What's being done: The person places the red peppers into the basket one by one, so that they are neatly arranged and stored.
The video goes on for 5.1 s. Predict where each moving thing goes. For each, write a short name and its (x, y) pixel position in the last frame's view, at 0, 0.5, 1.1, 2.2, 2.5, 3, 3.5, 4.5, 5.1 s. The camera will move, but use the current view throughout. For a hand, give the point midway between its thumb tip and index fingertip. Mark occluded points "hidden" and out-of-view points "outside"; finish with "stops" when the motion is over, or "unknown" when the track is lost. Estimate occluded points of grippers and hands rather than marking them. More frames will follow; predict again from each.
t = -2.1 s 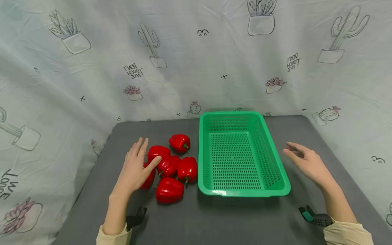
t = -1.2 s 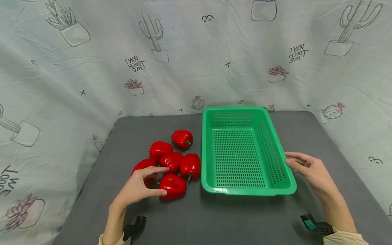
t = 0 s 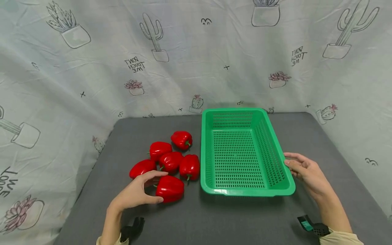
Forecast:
red bell pepper: (170, 189) (163, 177) (192, 149) (242, 130) (248, 128) (251, 130) stops
left hand: (163, 188) (156, 175) (191, 146) (243, 125) (249, 123) (251, 125) (252, 128) (250, 126) (249, 126)

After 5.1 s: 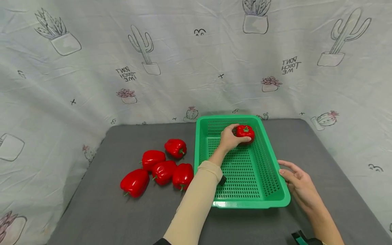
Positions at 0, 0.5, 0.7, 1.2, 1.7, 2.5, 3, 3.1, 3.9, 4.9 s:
left hand: (243, 131) (244, 131) (243, 131) (244, 129) (245, 127) (205, 149) (130, 173) (125, 174) (124, 183) (126, 183)

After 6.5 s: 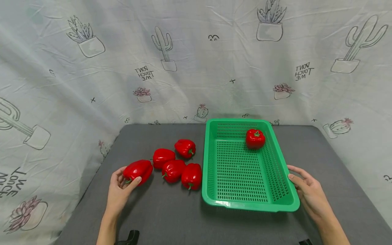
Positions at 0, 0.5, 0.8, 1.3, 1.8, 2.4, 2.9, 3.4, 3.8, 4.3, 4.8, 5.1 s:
red bell pepper: (138, 171) (140, 174) (140, 173) (146, 161) (180, 154) (225, 137) (258, 129) (261, 141) (260, 140) (260, 142) (260, 147) (260, 150)
left hand: (129, 174) (131, 172) (131, 171) (138, 164) (176, 155) (225, 135) (260, 126) (263, 138) (261, 138) (260, 140) (260, 144) (260, 148)

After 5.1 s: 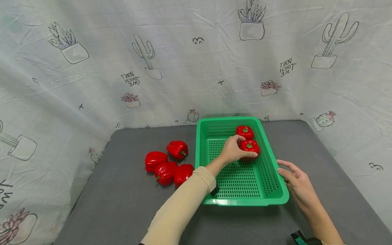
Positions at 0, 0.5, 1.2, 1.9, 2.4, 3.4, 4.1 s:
left hand: (250, 147) (250, 148) (251, 146) (244, 133) (216, 147) (177, 172) (180, 179)

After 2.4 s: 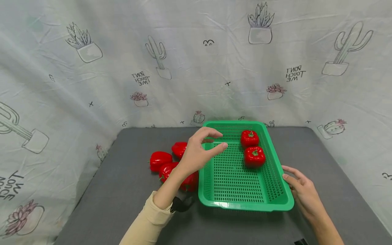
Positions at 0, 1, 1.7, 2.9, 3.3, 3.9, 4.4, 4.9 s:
left hand: (223, 142) (183, 167) (185, 175) (193, 176) (194, 177) (193, 181) (190, 181) (186, 180)

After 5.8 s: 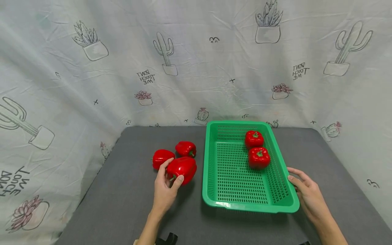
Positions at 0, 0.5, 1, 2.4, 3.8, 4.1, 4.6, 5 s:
red bell pepper: (182, 170) (180, 170) (189, 166) (242, 171) (256, 177) (258, 179) stops
left hand: (176, 169) (171, 166) (183, 159) (243, 167) (260, 176) (261, 177) (261, 181) (261, 181)

